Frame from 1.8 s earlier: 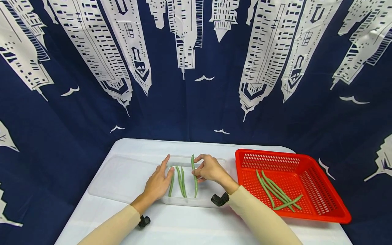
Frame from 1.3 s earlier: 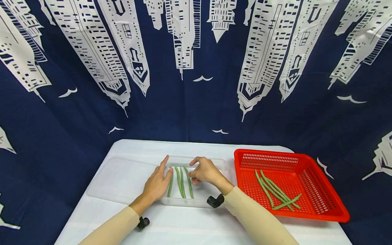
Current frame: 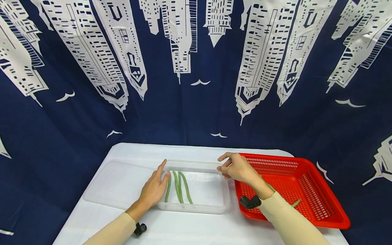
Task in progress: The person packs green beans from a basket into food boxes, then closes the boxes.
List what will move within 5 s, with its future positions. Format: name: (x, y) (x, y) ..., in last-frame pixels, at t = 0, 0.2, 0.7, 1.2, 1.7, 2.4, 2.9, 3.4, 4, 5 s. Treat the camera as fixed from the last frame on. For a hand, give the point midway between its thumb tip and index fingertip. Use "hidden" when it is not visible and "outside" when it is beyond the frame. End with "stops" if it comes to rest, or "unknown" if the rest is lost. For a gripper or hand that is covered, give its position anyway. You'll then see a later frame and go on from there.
green bean: (262, 192) (262, 192) (262, 192) (262, 192) (263, 194) (261, 193) (259, 190) (256, 183) (243, 178) (211, 179)
right hand: (222, 166) (231, 164) (251, 166) (260, 179) (260, 184) (261, 184) (259, 179) (258, 172) (244, 167) (211, 170)

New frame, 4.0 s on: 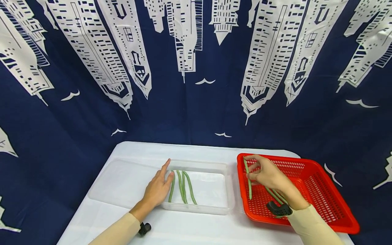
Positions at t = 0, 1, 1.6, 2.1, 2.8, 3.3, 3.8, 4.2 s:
green bean: (249, 180) (215, 180) (203, 180) (200, 181) (196, 188) stops
right hand: (249, 168) (216, 170) (204, 172) (201, 172) (201, 175) (207, 173) (220, 171) (237, 169)

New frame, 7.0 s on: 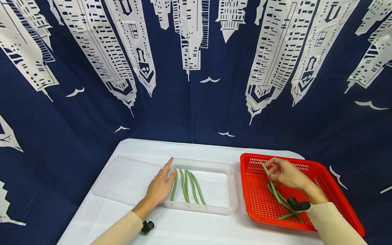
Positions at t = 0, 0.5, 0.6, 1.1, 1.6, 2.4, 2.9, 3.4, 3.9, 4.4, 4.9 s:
green bean: (271, 184) (262, 180) (259, 178) (247, 179) (236, 180) (223, 180) (219, 180) (215, 181) (212, 182) (202, 189) (202, 189)
right hand: (271, 173) (262, 168) (260, 167) (247, 167) (236, 169) (224, 169) (220, 170) (216, 170) (213, 171) (212, 171) (217, 172)

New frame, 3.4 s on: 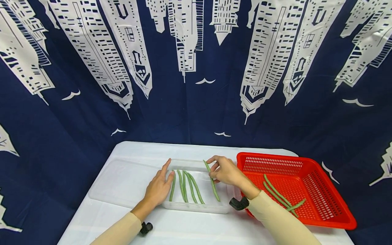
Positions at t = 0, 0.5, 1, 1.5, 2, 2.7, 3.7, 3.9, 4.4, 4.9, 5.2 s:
green bean: (212, 180) (210, 181) (200, 189) stops
right hand: (213, 170) (210, 170) (210, 170) (214, 171) (227, 171) (258, 170) (275, 182) stops

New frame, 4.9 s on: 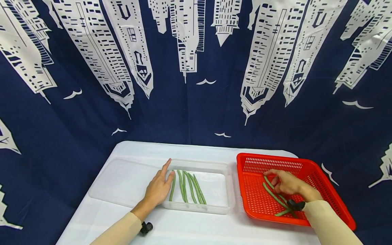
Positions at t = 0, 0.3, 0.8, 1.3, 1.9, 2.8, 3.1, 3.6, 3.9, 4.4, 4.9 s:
green bean: (276, 192) (275, 190) (276, 187) (271, 183) (266, 183) (252, 181) (245, 181) (238, 179) (233, 179) (225, 179) (219, 180)
right hand: (273, 180) (276, 182) (272, 178) (267, 175) (260, 171) (248, 168) (242, 169) (235, 167) (231, 167) (223, 169) (218, 170)

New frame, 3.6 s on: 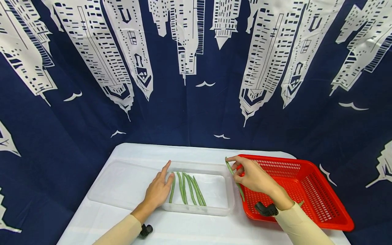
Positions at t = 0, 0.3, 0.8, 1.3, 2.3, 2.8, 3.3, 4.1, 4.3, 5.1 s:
green bean: (237, 180) (232, 180) (224, 180) (219, 181) (214, 185) (207, 191) stops
right hand: (235, 168) (230, 168) (223, 170) (218, 171) (212, 174) (211, 176) (212, 175) (225, 174) (229, 173) (245, 173)

